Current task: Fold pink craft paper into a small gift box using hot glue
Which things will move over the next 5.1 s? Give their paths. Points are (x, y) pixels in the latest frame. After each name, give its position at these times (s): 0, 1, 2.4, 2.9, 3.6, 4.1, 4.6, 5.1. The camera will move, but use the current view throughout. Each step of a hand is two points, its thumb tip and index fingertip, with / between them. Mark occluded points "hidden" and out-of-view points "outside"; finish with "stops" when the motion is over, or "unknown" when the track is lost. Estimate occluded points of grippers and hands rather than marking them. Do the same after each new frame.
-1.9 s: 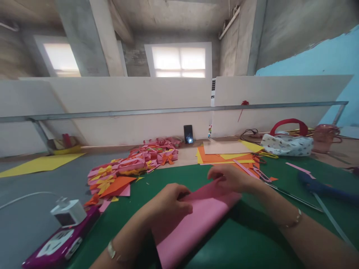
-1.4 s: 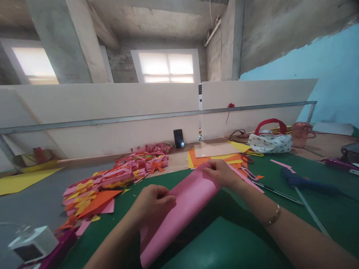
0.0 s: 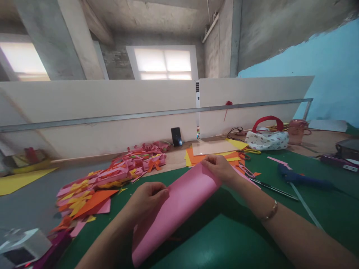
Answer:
folded pink paper sheet: (176, 206) (176, 213) (180, 211) (182, 211) (184, 211) (182, 211) (182, 217) (182, 218)
left hand: (170, 192)/(166, 202) (168, 199)/(166, 206) (148, 218)/(157, 210) (158, 218)/(177, 205) (177, 225)/(176, 203) (180, 210)/(178, 203) (174, 255)/(178, 201) (184, 196)/(177, 201)
right hand: (202, 163)/(204, 167) (204, 172)/(204, 175) (204, 180)/(204, 183) (201, 184)/(200, 189) (198, 184)/(201, 187) (183, 192)/(196, 187) (195, 220)/(201, 194) (205, 223)/(203, 194)

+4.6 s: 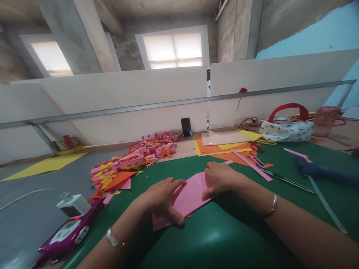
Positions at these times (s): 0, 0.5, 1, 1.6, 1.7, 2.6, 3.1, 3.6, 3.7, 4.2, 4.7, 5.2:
folded pink paper sheet: (191, 198) (191, 199) (189, 199) (189, 202) (191, 199) (190, 199) (191, 203) (190, 203) (190, 203) (187, 206) (188, 206) (199, 227)
left hand: (183, 226)/(187, 184) (193, 180)/(186, 184) (183, 188)/(179, 186) (180, 194)/(176, 193) (179, 193)/(176, 192) (179, 193)/(179, 192) (180, 197)/(179, 194) (180, 197)/(178, 195) (180, 197)/(178, 195) (188, 183)/(184, 187) (186, 183)/(184, 190) (196, 178)/(194, 190)
right hand: (203, 201)/(209, 180) (212, 205)/(211, 181) (213, 204)/(210, 180) (212, 197)/(209, 181) (206, 175)/(207, 172) (212, 175)/(210, 171) (215, 176)/(213, 176) (216, 176)/(211, 174) (217, 177)/(213, 177) (211, 168)/(206, 169) (205, 161)/(208, 165) (200, 171)/(202, 175)

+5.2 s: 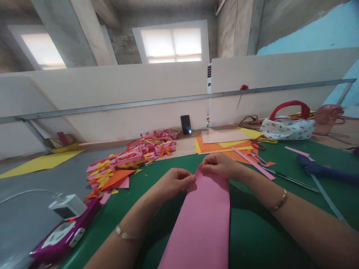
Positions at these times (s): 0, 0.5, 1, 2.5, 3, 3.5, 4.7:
folded pink paper sheet: (202, 228) (206, 222) (215, 223) (229, 218) (232, 214) (230, 220) (190, 177)
left hand: (198, 177)/(196, 189) (193, 170)/(191, 176) (196, 167)/(194, 175) (192, 170)/(189, 176) (195, 173)/(193, 179) (195, 174)/(192, 181) (165, 166)/(162, 172)
right hand: (202, 170)/(204, 173) (202, 158)/(204, 160) (200, 172)/(201, 164) (204, 160)/(206, 164) (203, 160)/(205, 166) (197, 172)/(207, 177) (215, 173)/(208, 174)

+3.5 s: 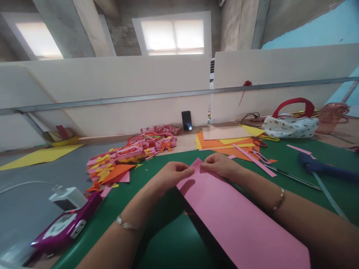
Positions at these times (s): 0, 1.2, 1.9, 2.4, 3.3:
folded pink paper sheet: (231, 215) (191, 173) (192, 149) (191, 157) (174, 201)
left hand: (197, 170)/(194, 176) (166, 162)/(163, 167) (159, 145)/(166, 157) unknown
right hand: (199, 168)/(208, 173) (216, 169)/(209, 170) (213, 144)/(217, 151) (215, 146)/(218, 149) (204, 169)/(209, 174)

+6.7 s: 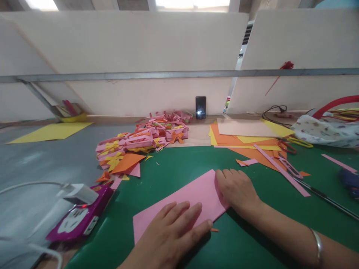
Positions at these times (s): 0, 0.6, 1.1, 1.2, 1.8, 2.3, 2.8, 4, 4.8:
folded pink paper sheet: (182, 207) (181, 217) (184, 211) (179, 215) (181, 213) (181, 213) (183, 217) (219, 164) (195, 214)
right hand: (226, 178)/(223, 183) (225, 179)/(222, 183) (224, 180)/(222, 183) (223, 179)/(222, 182) (225, 242)/(208, 227) (261, 209)/(239, 194) (246, 183)/(232, 177) (269, 176)/(254, 172) (260, 224)/(242, 218)

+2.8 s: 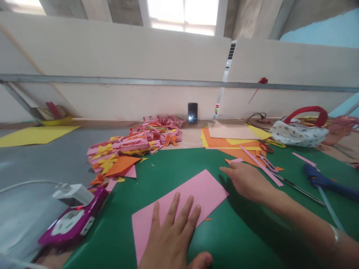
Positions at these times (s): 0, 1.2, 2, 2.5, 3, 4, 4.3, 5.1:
folded pink paper sheet: (179, 209) (210, 161) (191, 204) (186, 214) (189, 219) (197, 181) (194, 180) (190, 178)
left hand: (204, 258)/(204, 211) (199, 209)/(191, 185) (140, 228)/(156, 224) unknown
right hand: (233, 177)/(222, 174) (249, 167)/(238, 165) (243, 206)/(230, 204) (233, 188)/(228, 192) (221, 193)/(221, 190) (223, 170)/(227, 177) (223, 168)/(230, 174) (218, 171)/(223, 176)

